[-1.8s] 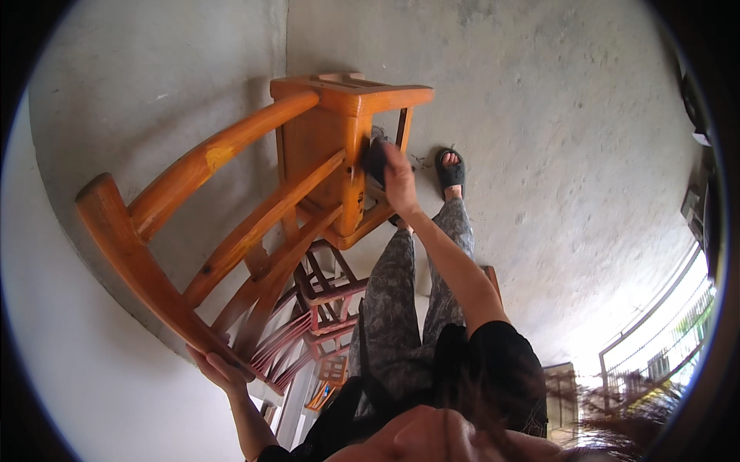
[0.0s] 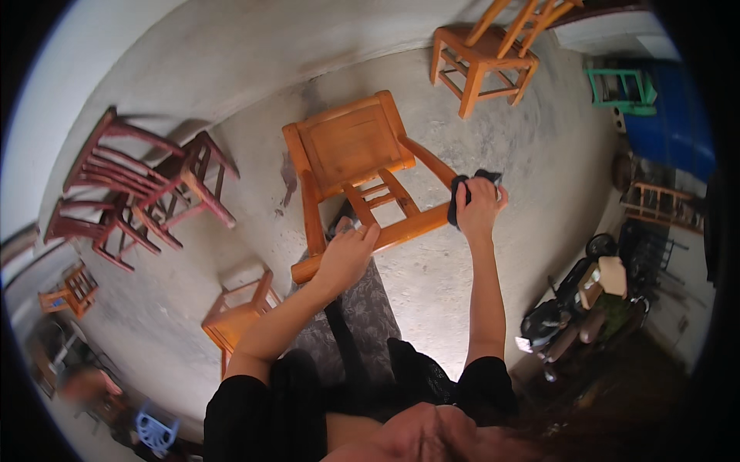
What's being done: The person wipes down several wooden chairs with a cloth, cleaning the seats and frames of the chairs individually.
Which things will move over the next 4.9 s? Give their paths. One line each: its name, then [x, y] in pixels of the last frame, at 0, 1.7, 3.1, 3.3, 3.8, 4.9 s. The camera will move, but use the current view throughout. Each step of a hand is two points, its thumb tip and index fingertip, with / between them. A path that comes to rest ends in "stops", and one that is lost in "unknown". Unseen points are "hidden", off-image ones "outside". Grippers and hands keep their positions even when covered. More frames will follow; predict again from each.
orange wooden chair: [350, 167] [310, 212] [323, 208] [329, 207] [326, 186] [321, 193]
dark cleaning cloth: [472, 191] [324, 237] [322, 183] [322, 189] [330, 186] [380, 198]
left hand: [366, 251]/[373, 230] [313, 306]/[285, 314] [317, 315]/[291, 331] [316, 316]/[291, 331] [316, 315]/[290, 330] [309, 310]/[286, 324]
right hand: [462, 187]/[464, 187] [320, 230]/[316, 230] [320, 201]/[313, 199] [326, 210]/[314, 209] [346, 207]/[332, 199] [394, 191]/[386, 196]

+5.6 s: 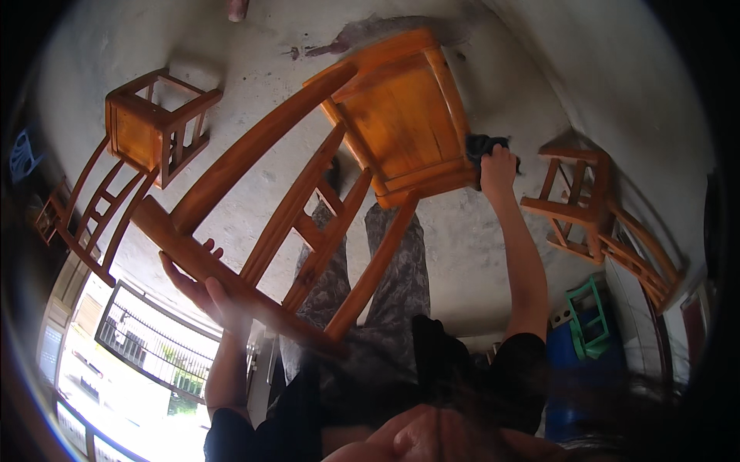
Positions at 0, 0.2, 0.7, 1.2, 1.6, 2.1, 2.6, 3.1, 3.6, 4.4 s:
orange wooden chair: [372, 136] [378, 137] [380, 132] [375, 137] [361, 143] [335, 164] [350, 133] [369, 141] [379, 139] [436, 245]
dark cleaning cloth: [486, 152] [407, 172] [425, 52] [462, 158] [374, 84] [413, 85] [391, 150] [367, 216] [402, 219] [412, 288]
left hand: [208, 280]/[166, 250] [210, 276]/[165, 246] [212, 278]/[165, 247] [211, 280]/[170, 252] [229, 270]/[181, 243] [232, 266]/[188, 243] [215, 262]/[174, 241] [202, 261]/[164, 241] [198, 241]/[190, 216] [347, 338]/[366, 309]
right hand: [474, 173]/[472, 164] [404, 195]/[402, 182] [433, 55]/[447, 39] [451, 168]/[465, 154] [351, 102]/[363, 86] [426, 104]/[405, 82] [404, 168]/[392, 160] [374, 230]/[370, 217] [391, 231]/[404, 222] [413, 290]/[421, 285]

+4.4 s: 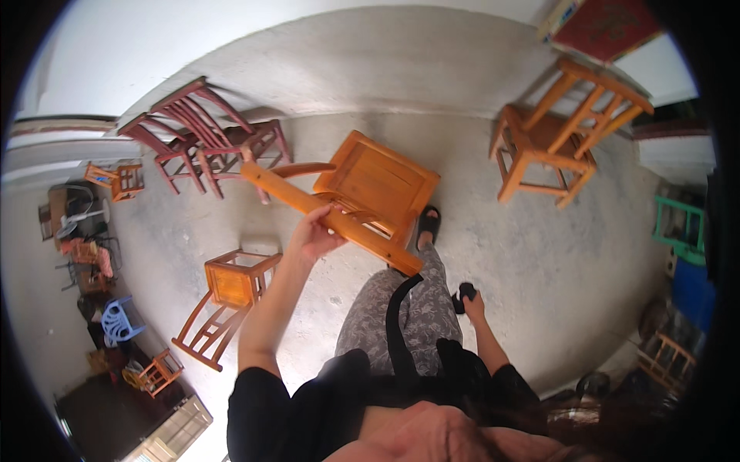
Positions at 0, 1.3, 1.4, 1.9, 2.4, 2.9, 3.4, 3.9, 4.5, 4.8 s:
orange wooden chair: [364, 194] [296, 122] [306, 128] [321, 127] stops
orange wooden chair: [553, 141] [553, 141] [553, 141] [553, 141] [543, 137] [542, 160] [534, 158] [538, 163] [514, 207] [490, 215]
dark cleaning cloth: [464, 297] [472, 297] [481, 297] [546, 213] [565, 238] [566, 132] [640, 155] [647, 165] [596, 256] [545, 297]
left hand: [320, 208]/[329, 206] [240, 70]/[246, 68] [244, 69]/[250, 66] [375, 92]/[376, 90] [539, 75]/[540, 47] [540, 139]/[550, 127] [569, 148]/[579, 134] [576, 161]/[584, 146] [534, 227]/[540, 223] [493, 234]/[493, 231]
right hand: [464, 297]/[470, 292] [478, 302]/[484, 296] [480, 298]/[485, 289] [550, 231]/[552, 223] [566, 248]/[565, 238] [560, 151]/[563, 142] [626, 143]/[631, 149] [641, 156]/[642, 157] [601, 254]/[596, 250] [547, 299]/[543, 298]

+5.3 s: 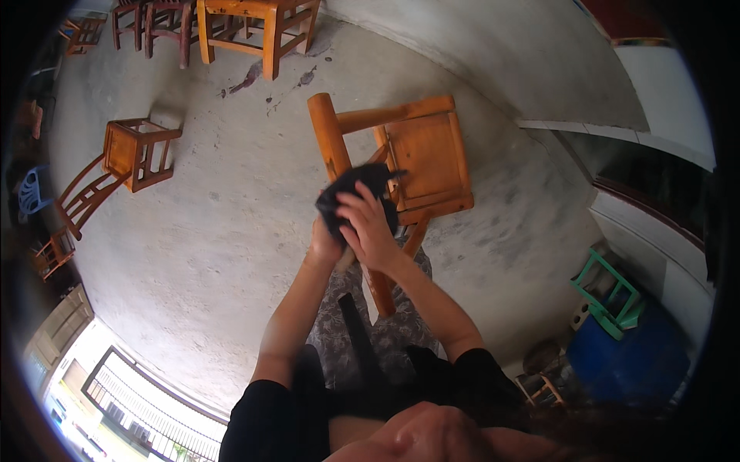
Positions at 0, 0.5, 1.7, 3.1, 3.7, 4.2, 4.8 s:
orange wooden chair: [407, 165] [419, 165] [395, 178] [392, 170] [396, 176] stops
dark cleaning cloth: [356, 194] [389, 117] [437, 117] [424, 164] [447, 147] [446, 195] [466, 196]
left hand: [321, 195]/[355, 189] [370, 206]/[349, 193] [353, 229]/[329, 215] [365, 215]/[334, 208] [362, 225]/[336, 209] [362, 220]/[334, 208] [361, 218]/[335, 207]
right hand: [343, 226]/[341, 208] [392, 107]/[384, 109] [431, 136]/[428, 125] [407, 174]/[401, 171] [461, 143]/[452, 133] [448, 202]/[442, 195] [471, 195]/[467, 188]

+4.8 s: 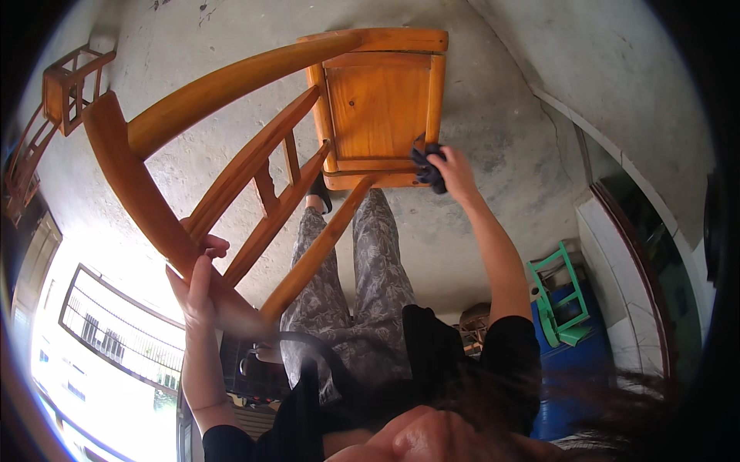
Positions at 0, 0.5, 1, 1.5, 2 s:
dark cleaning cloth: [429, 167] [435, 167] [261, 165] [264, 211] [274, 184]
left hand: [206, 259]/[191, 220] [206, 252]/[189, 221] [161, 262]/[174, 217] [161, 259]/[182, 223] [154, 259]/[174, 217]
right hand: [437, 168]/[433, 158] [439, 199]/[435, 187] [257, 141]/[261, 120] [272, 252]/[242, 241] [296, 205]/[287, 195]

